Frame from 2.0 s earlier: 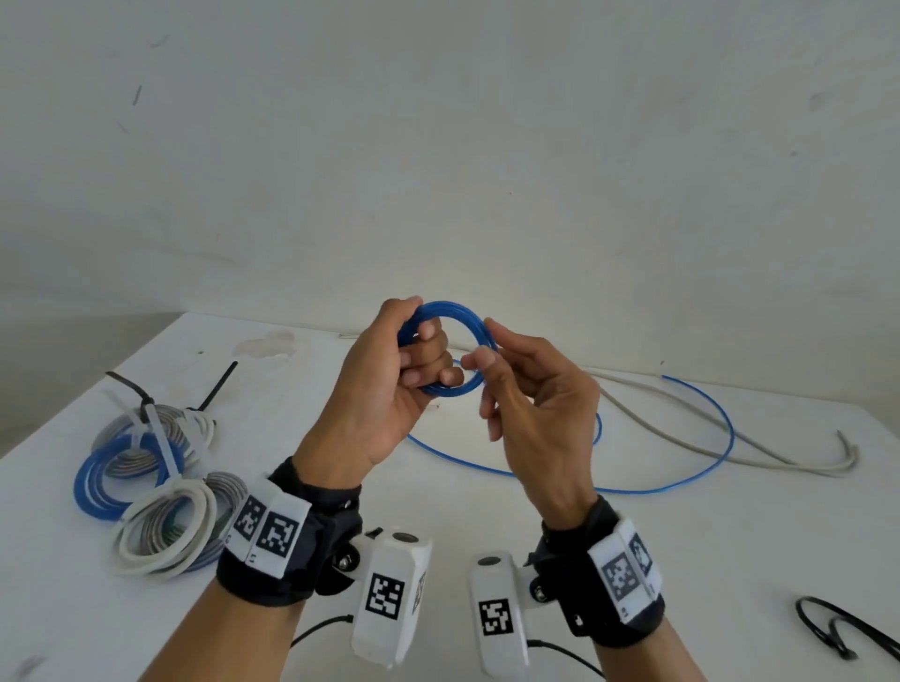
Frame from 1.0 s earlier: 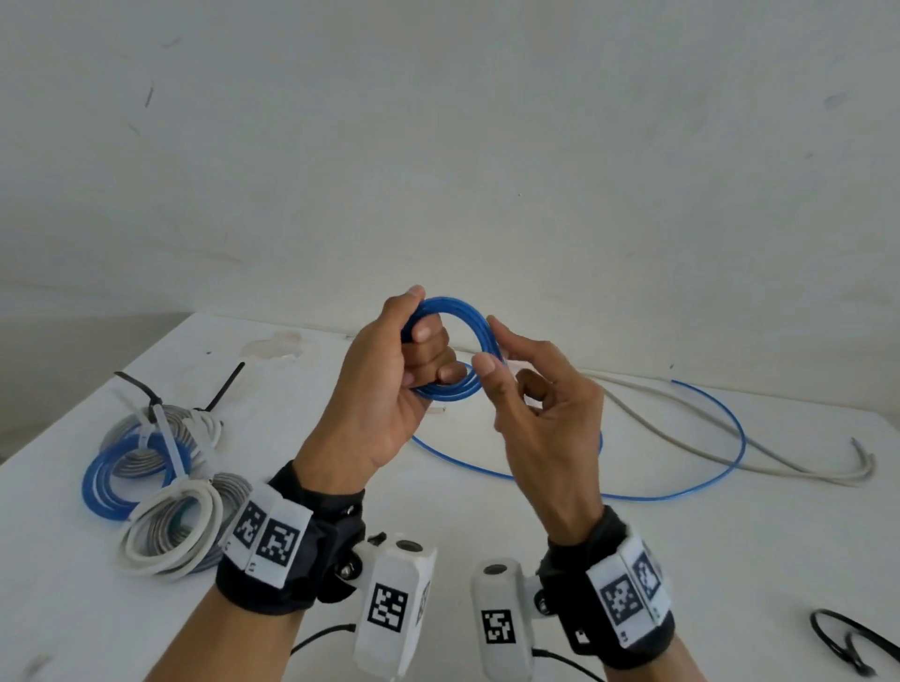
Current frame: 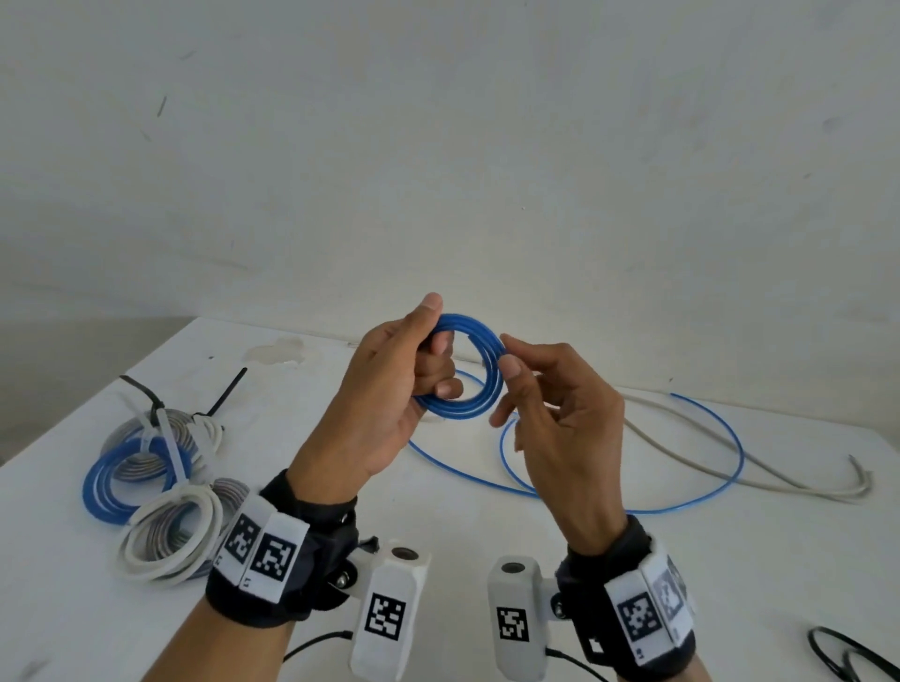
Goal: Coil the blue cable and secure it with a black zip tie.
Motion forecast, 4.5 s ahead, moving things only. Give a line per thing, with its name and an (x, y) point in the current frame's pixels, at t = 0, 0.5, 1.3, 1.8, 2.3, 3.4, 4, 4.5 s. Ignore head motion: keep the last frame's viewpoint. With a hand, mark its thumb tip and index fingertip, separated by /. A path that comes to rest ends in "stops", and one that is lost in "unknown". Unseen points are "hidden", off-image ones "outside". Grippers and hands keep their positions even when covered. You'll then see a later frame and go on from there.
blue cable coil: (460, 366) (502, 350) (486, 377) (472, 394) (489, 352) (472, 388) (478, 370) (461, 360)
left hand: (437, 297)/(438, 356) (479, 359)/(487, 344) (475, 361)/(477, 327) (464, 383)/(465, 362) (461, 335)/(467, 325) (460, 368)/(463, 350) (468, 343)/(465, 314) (442, 343)/(450, 341)
right hand: (509, 364)/(503, 351) (550, 348)/(553, 326) (525, 371)/(519, 348) (529, 386)/(511, 364) (541, 351)/(539, 327) (518, 375)/(507, 340) (521, 373)/(521, 330) (540, 369)/(527, 340)

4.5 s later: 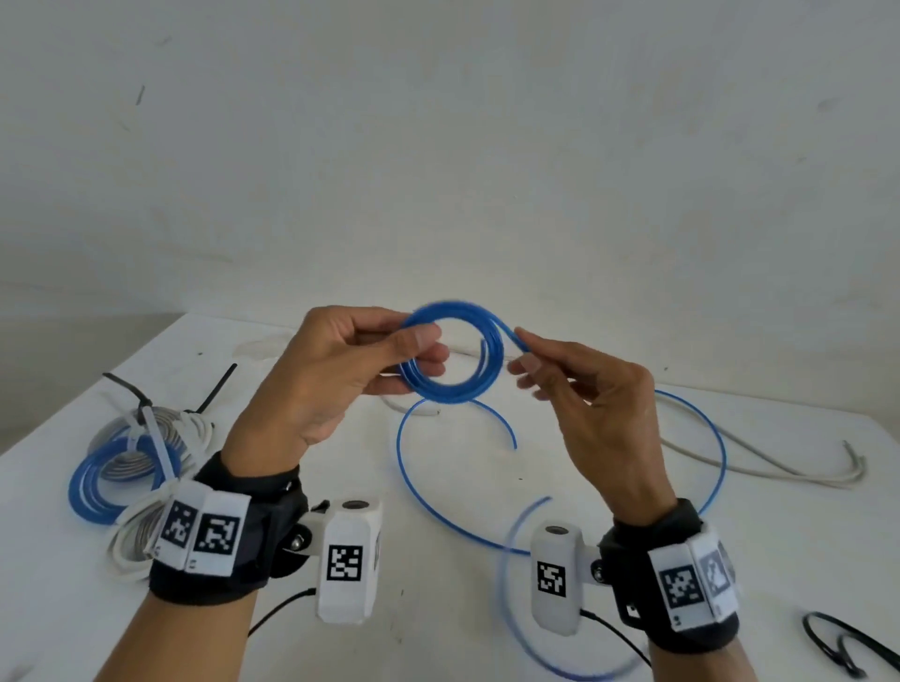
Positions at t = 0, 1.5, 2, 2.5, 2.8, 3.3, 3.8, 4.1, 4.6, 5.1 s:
blue cable coil: (451, 352) (446, 411) (452, 373) (454, 409) (433, 353) (459, 411) (443, 360) (444, 344) (458, 408) (452, 354)
left hand: (430, 335)/(440, 332) (453, 329)/(466, 395) (437, 301)/(463, 355) (471, 334)/(480, 393) (417, 286)/(420, 334) (467, 336)/(478, 408) (424, 289)/(447, 343) (412, 277)/(445, 326) (449, 337)/(460, 395) (436, 280)/(430, 345)
right hand: (532, 360)/(519, 330) (477, 385)/(464, 345) (491, 359)/(496, 343) (483, 381)/(475, 353) (479, 362)/(486, 320) (495, 382)/(476, 345) (519, 352)/(507, 314) (500, 349)/(497, 312) (500, 377)/(484, 341) (516, 345)/(505, 318)

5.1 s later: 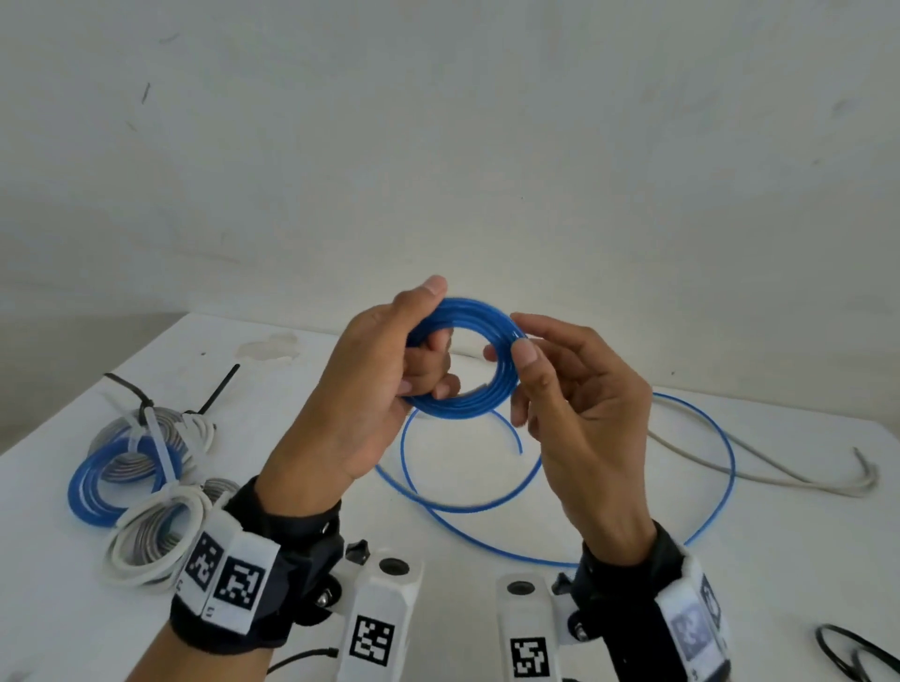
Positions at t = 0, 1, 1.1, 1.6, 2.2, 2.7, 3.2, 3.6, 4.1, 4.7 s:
blue cable coil: (460, 357) (462, 383) (460, 370) (466, 347) (449, 352) (465, 391) (460, 368) (465, 347) (458, 402) (465, 396)
left hand: (443, 281)/(437, 348) (462, 305)/(444, 370) (448, 291)/(439, 359) (425, 284)/(443, 344) (420, 268)/(420, 340) (434, 319)/(471, 389) (431, 297)/(448, 360) (419, 297)/(449, 344) (449, 330)/(457, 371) (433, 334)/(462, 378)
right hand: (526, 348)/(515, 321) (512, 354)/(497, 330) (517, 351)/(502, 313) (523, 347)/(513, 293) (527, 343)/(514, 314) (515, 356)/(495, 317) (534, 344)/(520, 310) (532, 344)/(529, 294) (510, 375)/(487, 339) (517, 365)/(491, 329)

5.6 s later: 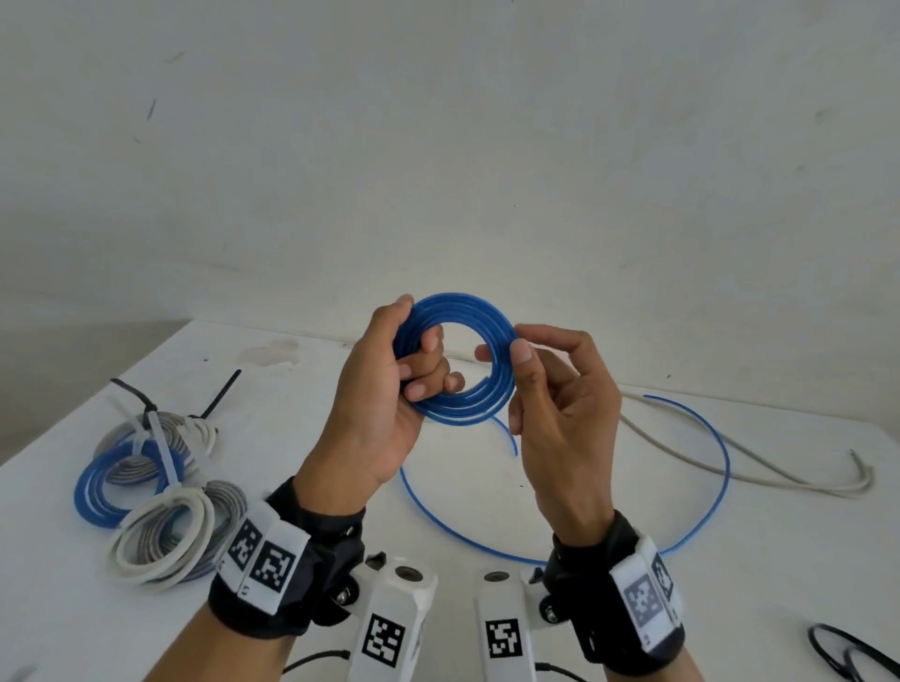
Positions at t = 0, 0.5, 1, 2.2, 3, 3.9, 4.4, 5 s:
blue cable coil: (454, 359) (467, 415) (468, 409) (710, 476) (778, 604) (689, 540) (596, 446) (440, 385)
black zip tie: (849, 645) (849, 645) (849, 645) (849, 645) (849, 645) (836, 635) (655, 432) (459, 373)
left hand: (409, 299)/(430, 347) (450, 339)/(471, 396) (458, 338)/(454, 394) (684, 425)/(671, 438) (796, 528)/(788, 585) (692, 472)/(692, 520) (586, 394)/(587, 435) (413, 344)/(428, 364)
right hand: (524, 344)/(515, 337) (501, 376)/(487, 353) (481, 392)/(481, 347) (753, 491)/(770, 414) (894, 602)/(866, 591) (873, 643)/(882, 630) (676, 437)/(664, 441) (458, 382)/(450, 393)

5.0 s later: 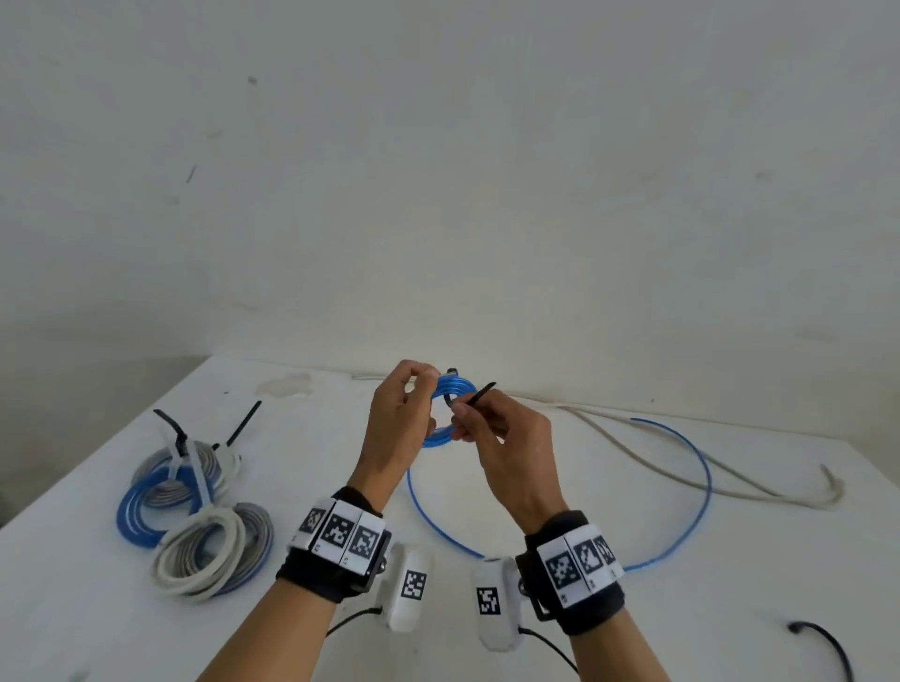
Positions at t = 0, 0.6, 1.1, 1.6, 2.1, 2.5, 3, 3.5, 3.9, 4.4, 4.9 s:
blue cable coil: (449, 409) (426, 414) (440, 420) (443, 428) (459, 441) (493, 464) (508, 473) (482, 500) (308, 507) (202, 527) (282, 564)
black zip tie: (463, 399) (426, 419) (452, 426) (461, 426) (476, 433) (506, 411) (527, 405) (509, 417) (346, 389) (234, 432) (302, 495)
left hand: (424, 373)/(437, 391) (412, 383)/(426, 385) (440, 390)/(455, 392) (454, 399)/(468, 399) (470, 408)/(479, 418) (493, 418)/(494, 438) (502, 422)/(512, 442) (497, 437)/(489, 462) (312, 416)/(380, 424) (215, 495)/(233, 494) (278, 543)/(260, 514)
right hand: (464, 406)/(457, 415) (452, 417)/(440, 410) (465, 415)/(461, 425) (480, 404)/(485, 399) (497, 401)/(488, 403) (515, 398)/(493, 401) (532, 385)/(519, 396) (514, 399)/(502, 412) (350, 379)/(367, 393) (258, 450)/(289, 431) (318, 524)/(335, 510)

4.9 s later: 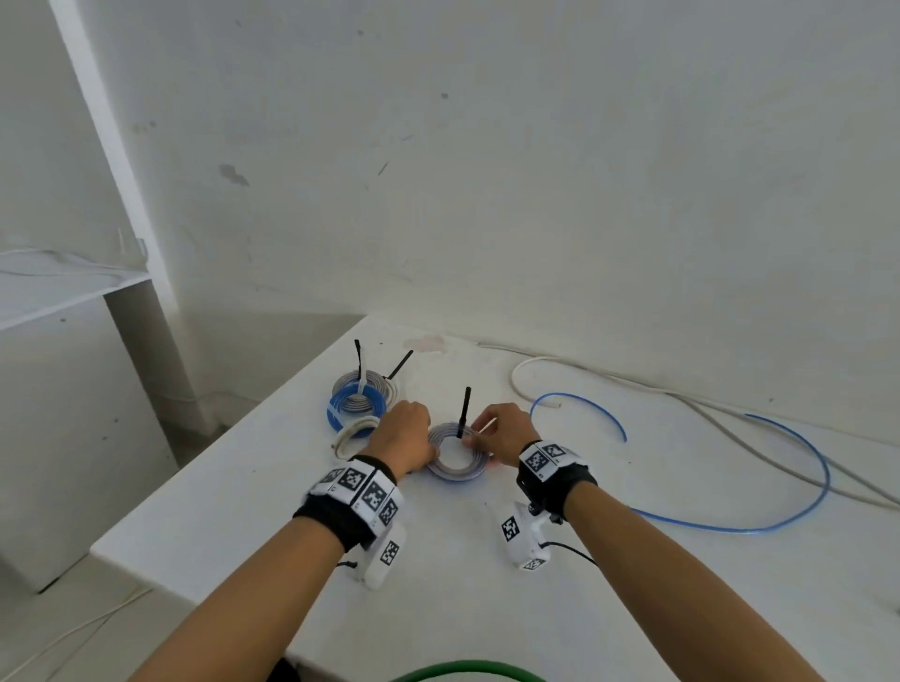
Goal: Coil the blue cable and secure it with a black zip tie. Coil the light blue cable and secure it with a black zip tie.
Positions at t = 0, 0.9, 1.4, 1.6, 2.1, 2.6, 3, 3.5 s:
blue cable coil: (456, 451) (488, 437) (510, 427) stops
black zip tie: (464, 411) (480, 400) (480, 400) (480, 400) (480, 400) (480, 400) (480, 400) hidden
light blue cable: (703, 527) (789, 491) (822, 491) (778, 487) (742, 475) (751, 436) (741, 452) (785, 532)
left hand: (437, 448)/(422, 427) (569, 383)/(569, 367) (580, 320)/(585, 332) (557, 325)/(570, 338) (566, 343)/(585, 351) (593, 358)/(597, 349) (593, 382)/(597, 380) (585, 361)/(588, 357)
right hand: (462, 443)/(475, 436) (592, 368)/(588, 381) (681, 340)/(672, 329) (665, 341)/(674, 343) (628, 356)/(630, 349) (625, 370)/(611, 363) (608, 368)/(611, 335) (630, 362)/(618, 352)

